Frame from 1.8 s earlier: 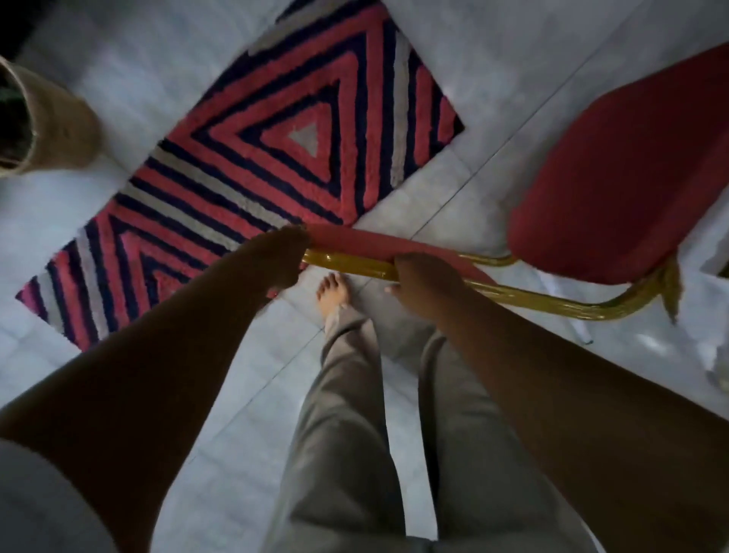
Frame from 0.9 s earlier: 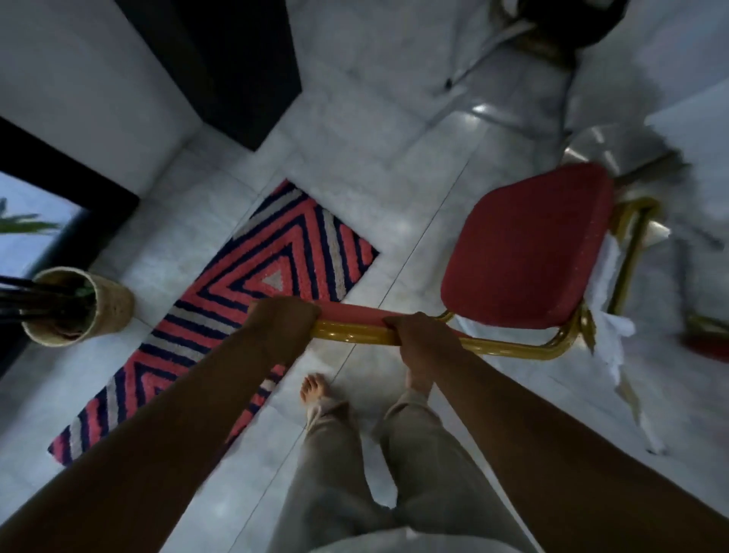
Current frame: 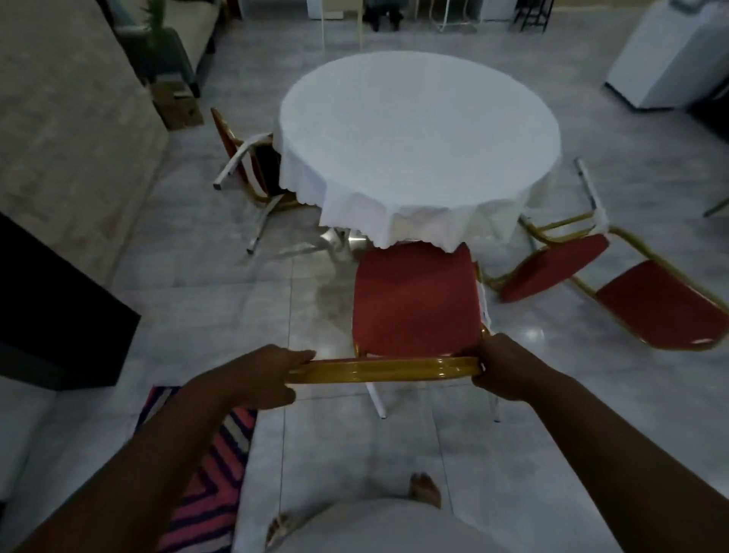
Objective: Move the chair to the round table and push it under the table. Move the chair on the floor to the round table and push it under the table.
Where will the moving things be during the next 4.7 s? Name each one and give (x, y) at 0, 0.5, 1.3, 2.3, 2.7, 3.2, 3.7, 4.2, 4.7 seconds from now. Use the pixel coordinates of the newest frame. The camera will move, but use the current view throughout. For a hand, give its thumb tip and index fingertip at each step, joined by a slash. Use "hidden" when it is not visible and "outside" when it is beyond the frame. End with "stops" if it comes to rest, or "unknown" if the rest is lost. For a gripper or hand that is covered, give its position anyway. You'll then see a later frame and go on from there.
red chair with gold frame: (416, 319) (448, 325) (432, 322) (433, 286) (433, 282) (422, 276) stops
left hand: (291, 399)/(313, 350) (427, 388)/(440, 375) (498, 328)/(479, 308) (455, 257)/(436, 233) (449, 245)/(433, 223) (459, 243)/(435, 232) (699, 224)/(649, 201) outside outside
right hand: (482, 378)/(461, 370) (619, 381)/(576, 374) (585, 335)/(565, 307) (554, 241)/(543, 246) (547, 233)/(539, 228) (552, 221)/(543, 230) outside outside outside

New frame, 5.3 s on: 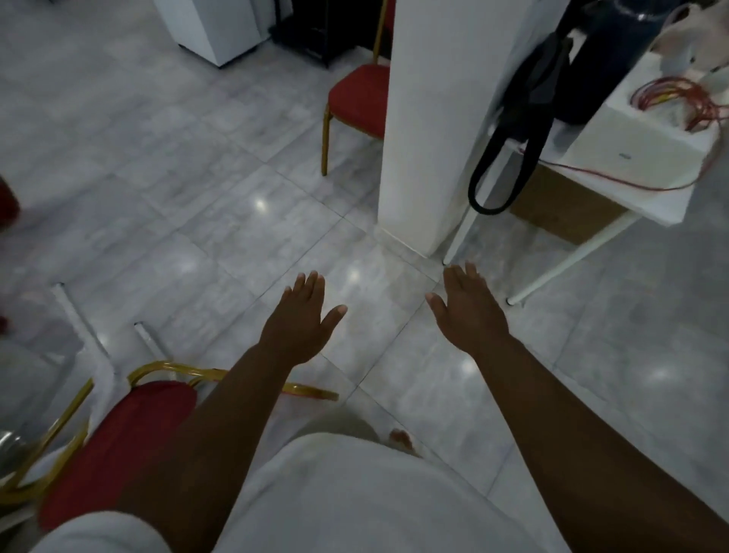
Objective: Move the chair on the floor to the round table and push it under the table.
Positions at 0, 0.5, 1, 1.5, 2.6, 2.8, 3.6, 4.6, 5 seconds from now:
red chair with gold frame: (137, 422) (137, 422) (137, 422) (137, 422) (172, 399) (179, 392) (95, 397) outside outside
left hand: (343, 309)/(319, 275) (302, 173)/(277, 169) (208, 110)/(176, 120) (166, 208)/(151, 246) (306, 371)/(306, 407) (322, 381)/(319, 404) (238, 370)/(238, 374) (62, 252)/(33, 272) outside
right hand: (433, 294)/(451, 269) (368, 150)/(379, 135) (251, 78)/(250, 64) (138, 148)/(121, 153) (267, 375)/(263, 398) (271, 381)/(271, 392) (174, 349)/(174, 363) outside outside

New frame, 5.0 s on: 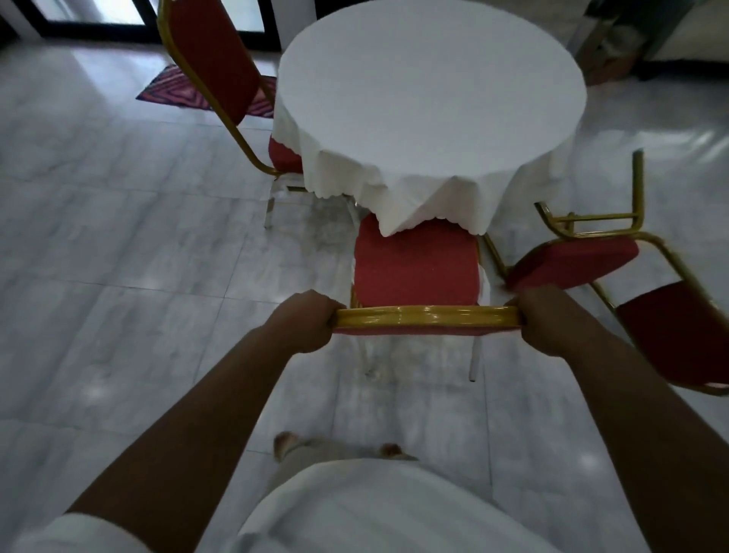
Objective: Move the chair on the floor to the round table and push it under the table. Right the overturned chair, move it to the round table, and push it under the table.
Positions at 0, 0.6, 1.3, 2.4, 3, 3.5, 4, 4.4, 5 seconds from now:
red chair with gold frame: (417, 279) (422, 283) (426, 280) (427, 236) (366, 249) stops
left hand: (327, 320)/(346, 313) (359, 334)/(372, 304) (396, 279)/(378, 245) (395, 213)/(379, 188) (559, 222)/(532, 192) outside outside outside outside
right hand: (528, 321)/(513, 323) (540, 351)/(520, 324) (503, 280)/(514, 260) (488, 209)/(493, 201) (633, 243)/(644, 252) outside outside outside outside

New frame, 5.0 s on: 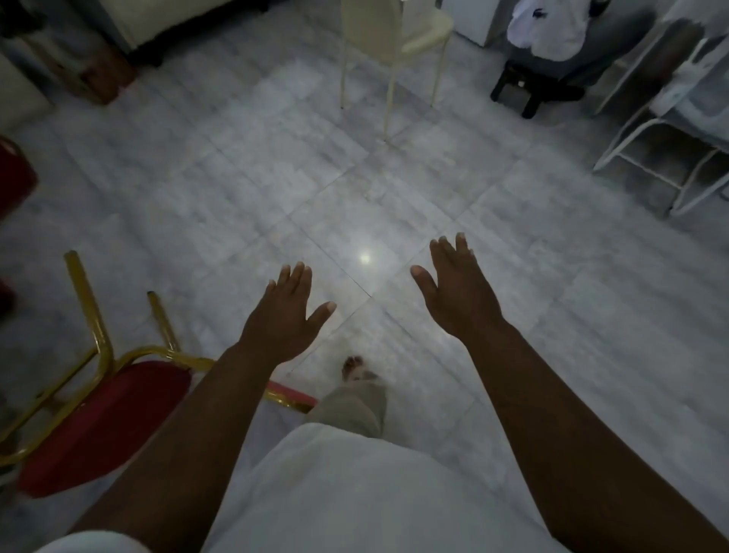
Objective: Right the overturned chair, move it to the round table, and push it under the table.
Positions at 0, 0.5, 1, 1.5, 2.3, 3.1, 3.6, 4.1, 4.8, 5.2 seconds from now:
red chair with gold frame and legs: (125, 410) (125, 410) (125, 410) (125, 410) (149, 384) (119, 381) (29, 342) (7, 300) outside outside
left hand: (334, 305)/(306, 266) (261, 150)/(233, 138) (161, 166)/(133, 201) (169, 304)/(167, 359) (291, 379)/(287, 409) (256, 394)/(245, 403) (55, 286)/(50, 295) (87, 265)/(48, 293) outside outside
right hand: (418, 266)/(436, 242) (330, 109)/(340, 93) (179, 94)/(169, 86) (117, 259)/(91, 268) (243, 374)/(231, 394) (207, 365)/(202, 377) (56, 284)/(64, 293) outside outside outside

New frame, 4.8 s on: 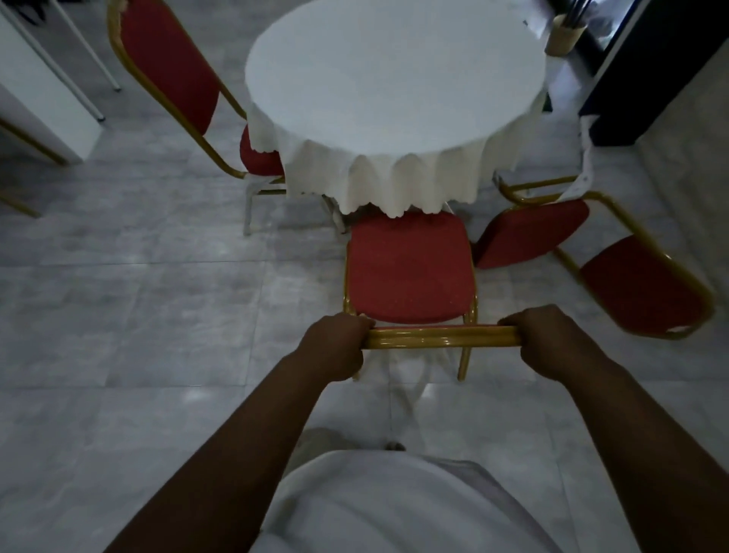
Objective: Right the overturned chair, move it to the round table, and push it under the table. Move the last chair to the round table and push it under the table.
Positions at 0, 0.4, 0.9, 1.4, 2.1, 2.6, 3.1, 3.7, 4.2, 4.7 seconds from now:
red chair with gold frame and legs: (410, 287) (405, 279) (404, 271) (400, 249) (404, 223) (408, 220) (368, 243) stops
left hand: (351, 341)/(371, 330) (363, 327)/(382, 301) (392, 272)/(372, 248) (379, 225)/(363, 204) (372, 180)/(359, 161) (380, 176)/(364, 159) (552, 187)/(534, 168) outside outside outside
right hand: (532, 341)/(495, 324) (527, 322)/(496, 300) (483, 272)/(486, 254) (467, 221)/(472, 206) (456, 176)/(456, 169) (455, 172)/(459, 173) (611, 216)/(624, 218) outside outside outside

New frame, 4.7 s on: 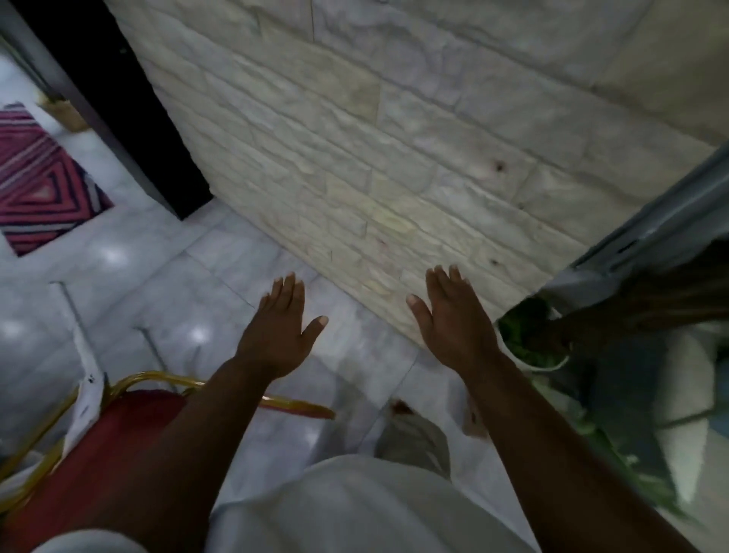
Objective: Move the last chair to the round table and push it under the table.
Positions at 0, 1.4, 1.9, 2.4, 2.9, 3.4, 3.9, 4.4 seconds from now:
red chair with gold frame: (114, 439) (114, 439) (114, 439) (114, 439) (165, 404) (155, 404) (59, 410) (9, 372)
left hand: (324, 319)/(296, 280) (67, 274)/(10, 308) (153, 334)/(152, 395) (267, 385)/(271, 426) (321, 396)/(313, 422) (310, 400)/(297, 414) (179, 383)/(174, 392) (11, 252)/outside
right hand: (412, 297)/(432, 271) (52, 196)/(41, 196) (76, 314)/(48, 332) (211, 388)/(193, 410) (268, 396)/(272, 403) (251, 388)/(259, 397) (134, 354)/(130, 384) outside/(2, 270)

